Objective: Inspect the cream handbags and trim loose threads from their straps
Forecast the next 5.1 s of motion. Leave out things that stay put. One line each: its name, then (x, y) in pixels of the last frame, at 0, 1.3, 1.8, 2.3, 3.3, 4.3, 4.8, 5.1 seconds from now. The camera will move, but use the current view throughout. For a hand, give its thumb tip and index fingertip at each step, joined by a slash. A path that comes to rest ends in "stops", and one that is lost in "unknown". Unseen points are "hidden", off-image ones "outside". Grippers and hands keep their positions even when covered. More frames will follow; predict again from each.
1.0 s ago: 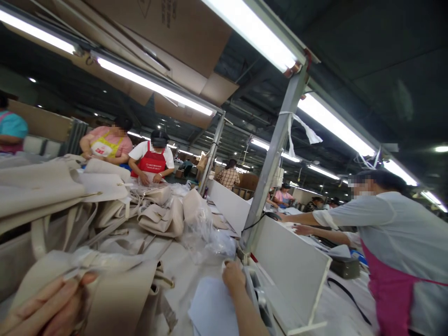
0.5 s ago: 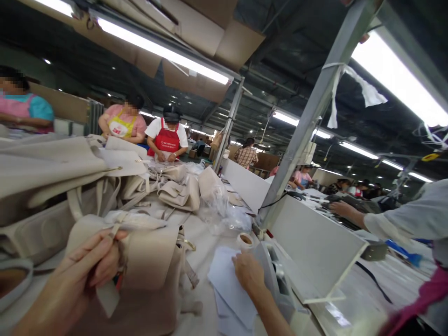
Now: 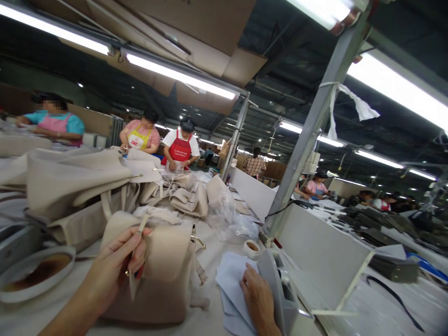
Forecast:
cream handbag with gold buckle: (150, 269) (139, 281) (123, 285) (137, 271) (135, 284) (147, 280) (150, 271) (144, 269)
white wrapping paper sheet: (234, 278) hidden hidden hidden (89, 304) (110, 298) (97, 294) (76, 296)
left hand: (148, 233)/(149, 233) (134, 244)/(131, 257) (110, 256)/(108, 266) (117, 269)/(106, 267) (98, 244)/(104, 268) (143, 251)/(146, 246) (139, 233)/(143, 244) (135, 244)/(136, 241)

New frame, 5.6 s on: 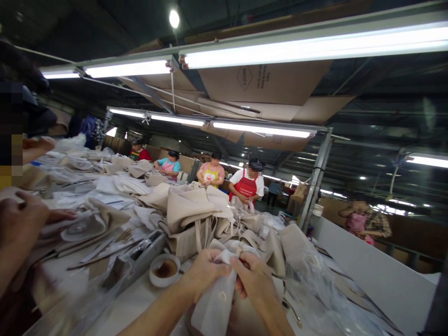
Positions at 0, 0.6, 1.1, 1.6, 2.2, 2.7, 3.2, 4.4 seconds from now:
cream handbag with gold buckle: (238, 301) (239, 296) (241, 291) (241, 295) (242, 300) (245, 301) (242, 291) (236, 292)
white wrapping paper sheet: (216, 297) (219, 287) (231, 288) (230, 297) (227, 297) (236, 295) (233, 289) (236, 276)
left hand: (238, 272)/(239, 272) (231, 285)/(229, 279) (228, 294)/(235, 289) (232, 293)/(236, 293) (239, 280)/(236, 287) (242, 280)/(238, 284) (241, 275)/(230, 291) (239, 275)/(234, 290)
right hand: (232, 257)/(234, 270) (238, 258)/(243, 274) (242, 254)/(240, 272) (239, 267)/(244, 280) (240, 266)/(241, 276) (230, 308)/(227, 303) (253, 282)/(251, 275) (238, 265)/(233, 267)

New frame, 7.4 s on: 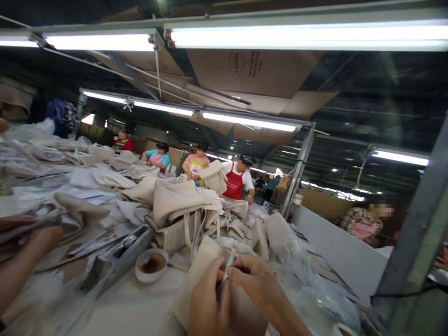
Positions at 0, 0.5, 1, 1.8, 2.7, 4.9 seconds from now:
cream handbag with gold buckle: (221, 291) (222, 290) (225, 286) (224, 289) (233, 304) hidden
white wrapping paper sheet: (227, 275) (222, 298) (221, 293) (222, 300) (215, 304) hidden
left hand: (226, 280)/(227, 265) (228, 274)/(221, 280) (225, 279)/(213, 280) (226, 284)/(212, 284) (212, 284)/(209, 287) unknown
right hand: (234, 273)/(234, 284) (226, 273)/(225, 264) (229, 268)/(224, 259) (228, 282)/(221, 268) (245, 260)/(239, 235) unknown

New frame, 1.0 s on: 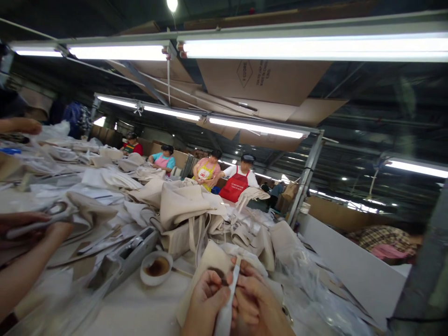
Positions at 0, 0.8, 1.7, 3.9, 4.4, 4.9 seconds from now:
cream handbag with gold buckle: (231, 294) (230, 296) (239, 313) hidden hidden (219, 141)
white wrapping paper sheet: (227, 301) (228, 308) (220, 312) hidden hidden (220, 89)
left hand: (232, 286)/(219, 287) (232, 292)/(218, 291) (218, 291)/(215, 293) unknown
right hand: (236, 275)/(230, 266) (235, 290)/(226, 275) (252, 268)/(245, 242) unknown

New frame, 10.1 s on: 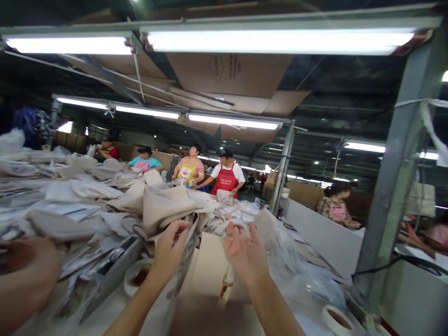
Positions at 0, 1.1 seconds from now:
left hand: (193, 230)/(194, 227) (232, 221)/(230, 216)
right hand: (247, 220)/(238, 218) outside

